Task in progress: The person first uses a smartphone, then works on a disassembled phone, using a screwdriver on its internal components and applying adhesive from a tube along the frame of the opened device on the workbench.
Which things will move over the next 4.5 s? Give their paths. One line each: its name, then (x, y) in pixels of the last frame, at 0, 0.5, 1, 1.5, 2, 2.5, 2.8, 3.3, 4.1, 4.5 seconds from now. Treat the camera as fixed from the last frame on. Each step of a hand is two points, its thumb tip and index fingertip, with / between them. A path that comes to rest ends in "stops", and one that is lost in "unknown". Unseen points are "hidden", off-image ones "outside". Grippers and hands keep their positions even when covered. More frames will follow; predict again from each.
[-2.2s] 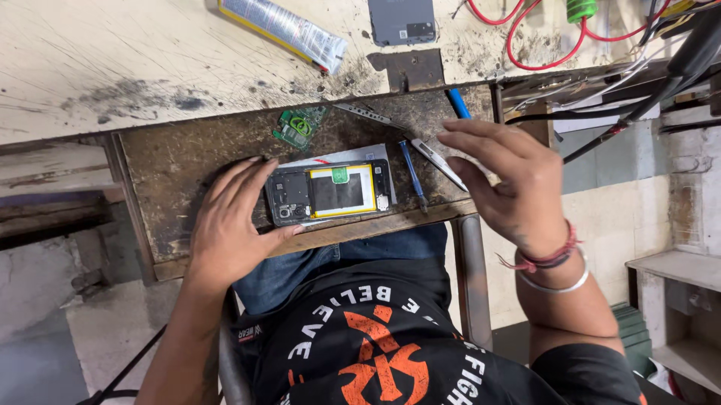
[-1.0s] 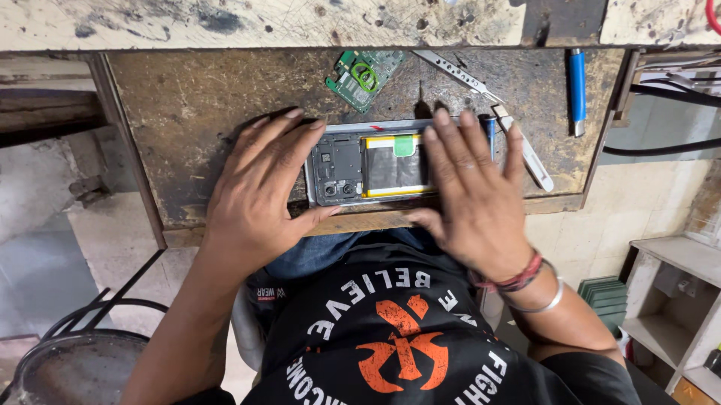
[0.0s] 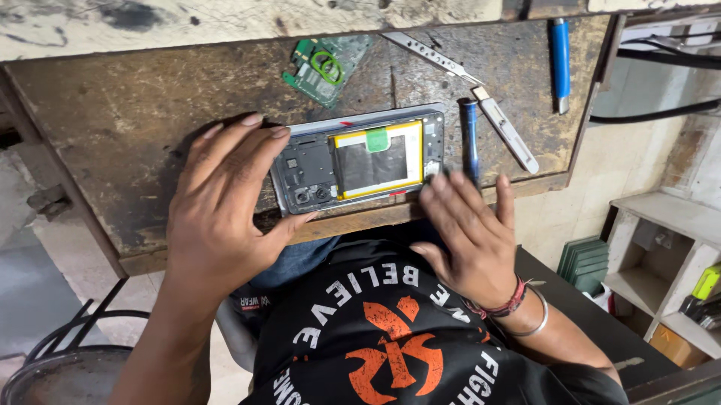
yellow and silver adhesive tube: outside outside outside (369, 31) (393, 163) (397, 157) (400, 156) (403, 190) (406, 189) (410, 192)
left hand: (309, 212)/(281, 138) (304, 204)/(277, 125) (307, 226)/(270, 155) (245, 197)/(204, 140) (327, 175)/(332, 159) (321, 175)/(311, 159) (325, 176)/(317, 161) (317, 189)/(306, 181) (314, 184)/(309, 171) (323, 193)/(322, 186)
right hand: (409, 241)/(427, 188) (420, 224)/(423, 199) outside (409, 80)/(396, 21) (416, 159)/(399, 133) (416, 153)/(406, 123) (419, 158)/(417, 124) (425, 197)/(431, 163) (425, 200)/(430, 164) (434, 199)/(430, 166)

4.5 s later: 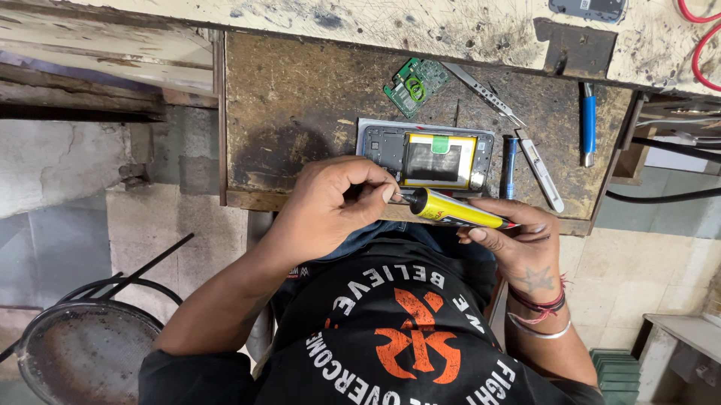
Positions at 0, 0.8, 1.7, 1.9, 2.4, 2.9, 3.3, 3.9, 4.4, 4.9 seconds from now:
yellow and silver adhesive tube: (457, 211) (469, 208) (464, 207) (459, 204) (464, 203) (457, 206) (454, 208) (467, 203) (483, 185) (445, 159)
left hand: (389, 192)/(389, 188) (381, 184)/(386, 169) (382, 184)/(389, 171) (382, 180)/(386, 166) (383, 175)/(387, 163) (383, 181)/(387, 165) (385, 175)/(384, 165) (386, 185)/(388, 171) (339, 128)/(326, 135) (348, 139)/(346, 129)
right hand: (473, 232)/(475, 204) (488, 229)/(495, 205) (471, 241)/(485, 218) (466, 232)/(478, 221) (470, 229)/(487, 214) (474, 230)/(484, 230) (473, 231)/(507, 217) (488, 220)/(503, 202) (505, 200)/(519, 188) (463, 171)/(472, 157)

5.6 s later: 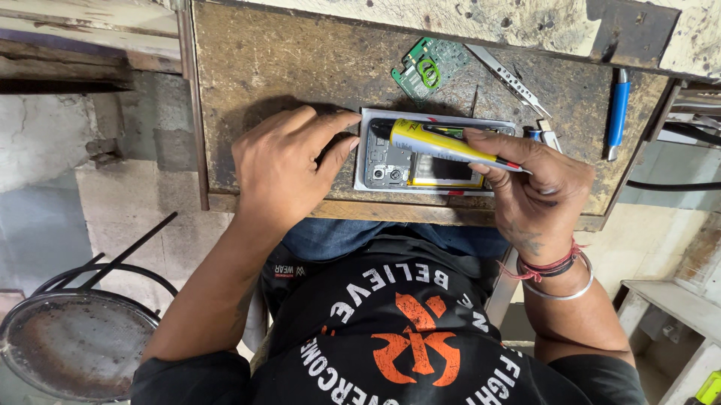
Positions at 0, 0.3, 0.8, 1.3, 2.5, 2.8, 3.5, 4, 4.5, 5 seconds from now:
yellow and silver adhesive tube: (451, 147) (453, 145) (464, 144) (477, 148) (505, 148) (510, 150) (526, 153) (537, 154) (546, 158) (557, 158)
right hand: (474, 156)/(481, 143) (475, 153)/(482, 143) (483, 155)/(494, 145) (496, 157)/(508, 146) (523, 159)/(535, 148) (531, 160)/(539, 152) (543, 162)/(554, 155) (553, 163)/(564, 156) (562, 166)/(574, 159) (572, 166)/(581, 162)

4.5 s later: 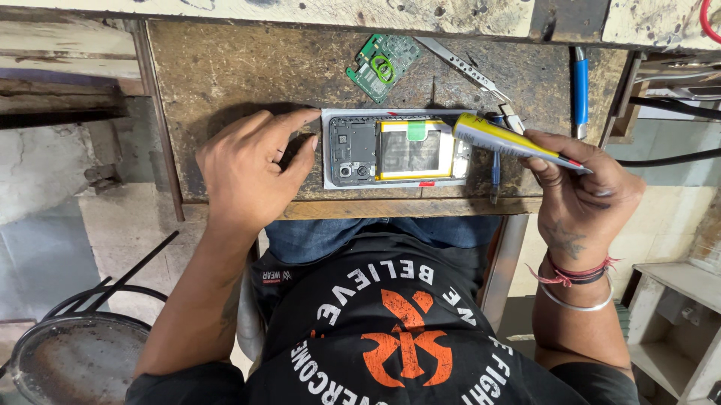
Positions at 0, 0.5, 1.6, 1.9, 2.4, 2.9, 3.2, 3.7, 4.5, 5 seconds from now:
yellow and silver adhesive tube: (514, 144) (525, 143) (529, 148) (533, 148) (541, 149) (545, 154) (542, 160) (542, 166) (539, 180) (538, 187)
left hand: (312, 138)/(312, 113) (311, 138)/(311, 113) (310, 137)/(309, 113) (310, 137)/(309, 113) (309, 138)/(309, 114) (347, 190)/(324, 106) (341, 196)/(328, 107) (341, 194)/(329, 109) stops
right hand: (530, 150)/(541, 142) (541, 150)/(549, 144) (545, 154)/(553, 149) (550, 156)/(559, 148) (558, 157)/(567, 150) (560, 164)/(569, 156) (560, 167)/(569, 162) (558, 175)/(567, 168) (555, 188)/(562, 180) (555, 194)/(562, 186)

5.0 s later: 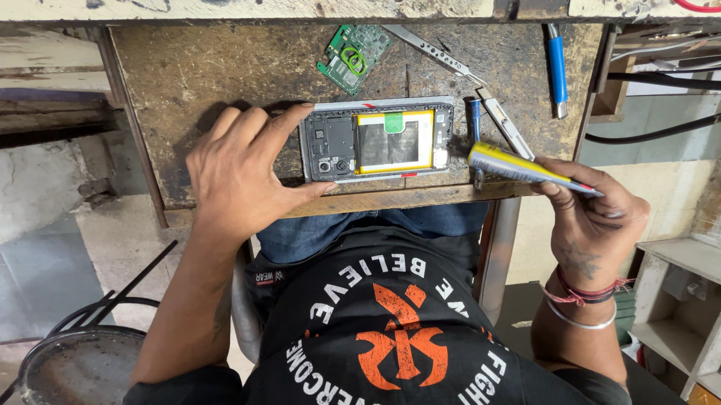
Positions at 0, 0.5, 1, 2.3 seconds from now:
yellow and silver adhesive tube: (525, 171) (522, 180) (522, 185) (508, 191)
right hand: (542, 176)/(549, 168) (539, 186)/(546, 177) (538, 192)/(545, 184) (525, 195)/(531, 187)

